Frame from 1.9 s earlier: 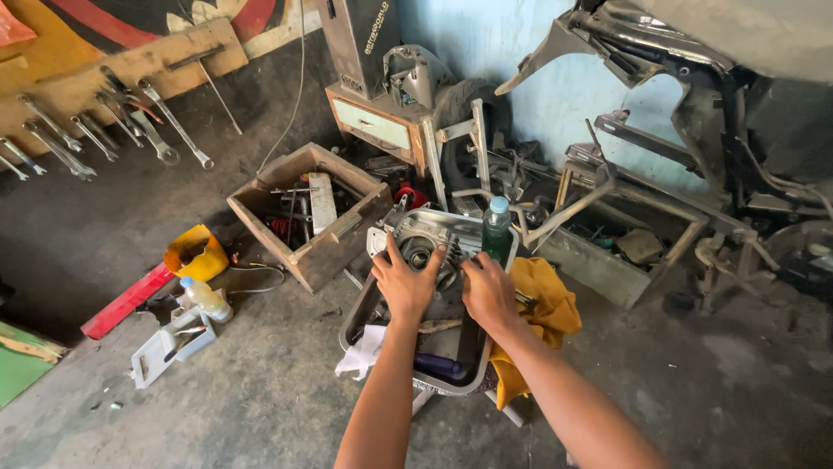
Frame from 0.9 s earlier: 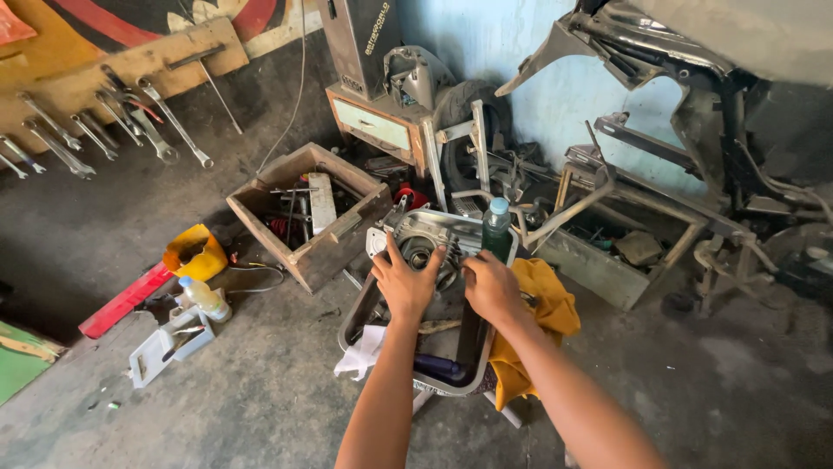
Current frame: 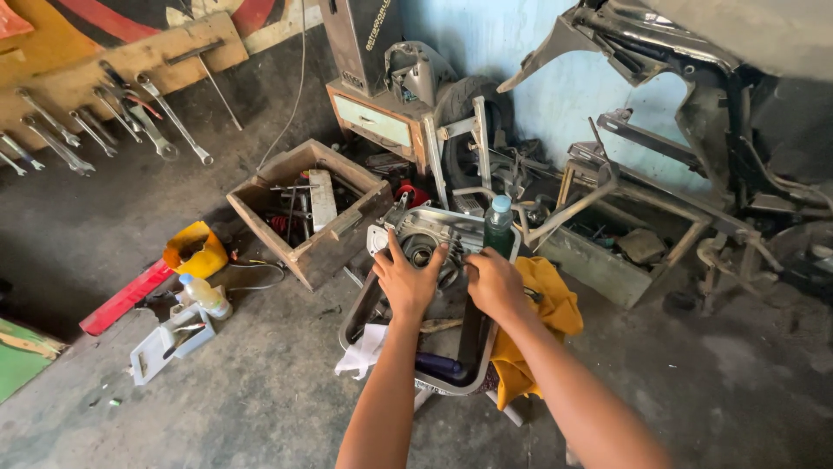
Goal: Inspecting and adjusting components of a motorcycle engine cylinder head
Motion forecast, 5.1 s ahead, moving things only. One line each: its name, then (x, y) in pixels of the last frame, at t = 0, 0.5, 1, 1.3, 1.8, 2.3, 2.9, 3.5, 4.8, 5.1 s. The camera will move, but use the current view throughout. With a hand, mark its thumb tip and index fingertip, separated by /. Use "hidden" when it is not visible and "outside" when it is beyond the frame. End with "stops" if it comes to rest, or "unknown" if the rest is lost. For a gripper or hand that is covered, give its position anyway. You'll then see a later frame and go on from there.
right hand: (465, 269)/(466, 268) (466, 266)/(468, 266) (468, 265)/(471, 267) (466, 264)/(468, 267) (479, 254)/(480, 252) (471, 264)/(467, 263) stops

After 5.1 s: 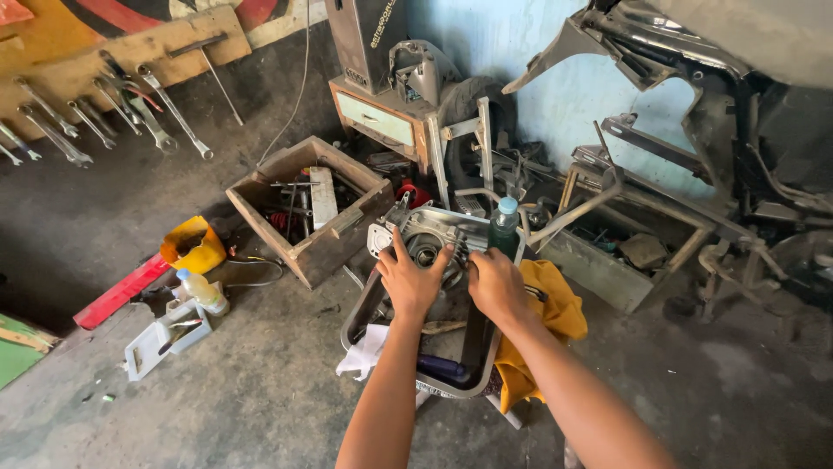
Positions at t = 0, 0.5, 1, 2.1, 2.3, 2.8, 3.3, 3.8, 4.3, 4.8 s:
right hand: (471, 263)/(472, 266) (470, 262)/(472, 267) (472, 267)/(475, 265) (470, 269)/(469, 269) (470, 272)/(469, 273) (463, 273)/(472, 277) (466, 268)/(473, 274) (461, 262)/(480, 282) (466, 261)/(476, 280) (476, 271)/(484, 290)

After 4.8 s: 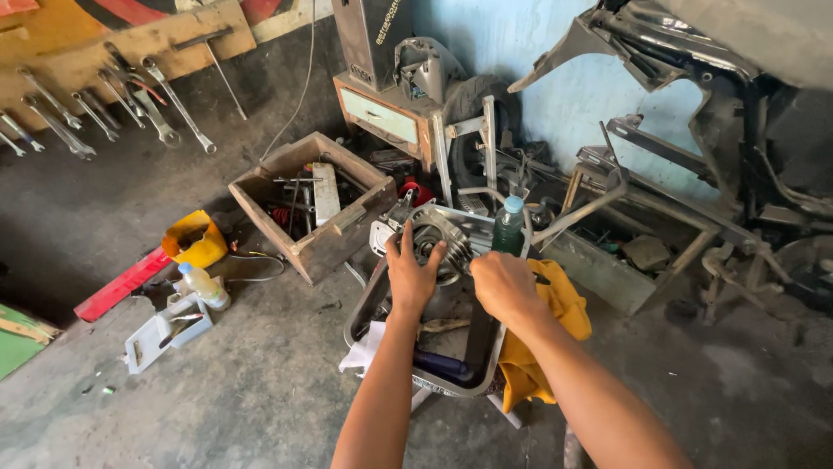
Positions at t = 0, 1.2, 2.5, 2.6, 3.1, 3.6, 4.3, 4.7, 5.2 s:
left hand: (446, 244)/(410, 222) (453, 248)/(403, 217) (459, 251)/(407, 216) (458, 250)/(407, 216) (458, 249)/(407, 215) (459, 243)/(409, 211) (460, 239)/(417, 205) stops
right hand: (478, 270)/(486, 288) (478, 277)/(483, 271) (476, 252)/(481, 274) (479, 248)/(490, 278) (474, 254)/(492, 281) (482, 274)/(488, 271) (484, 270)/(487, 284) (481, 271)/(486, 276) (485, 275)/(483, 269)

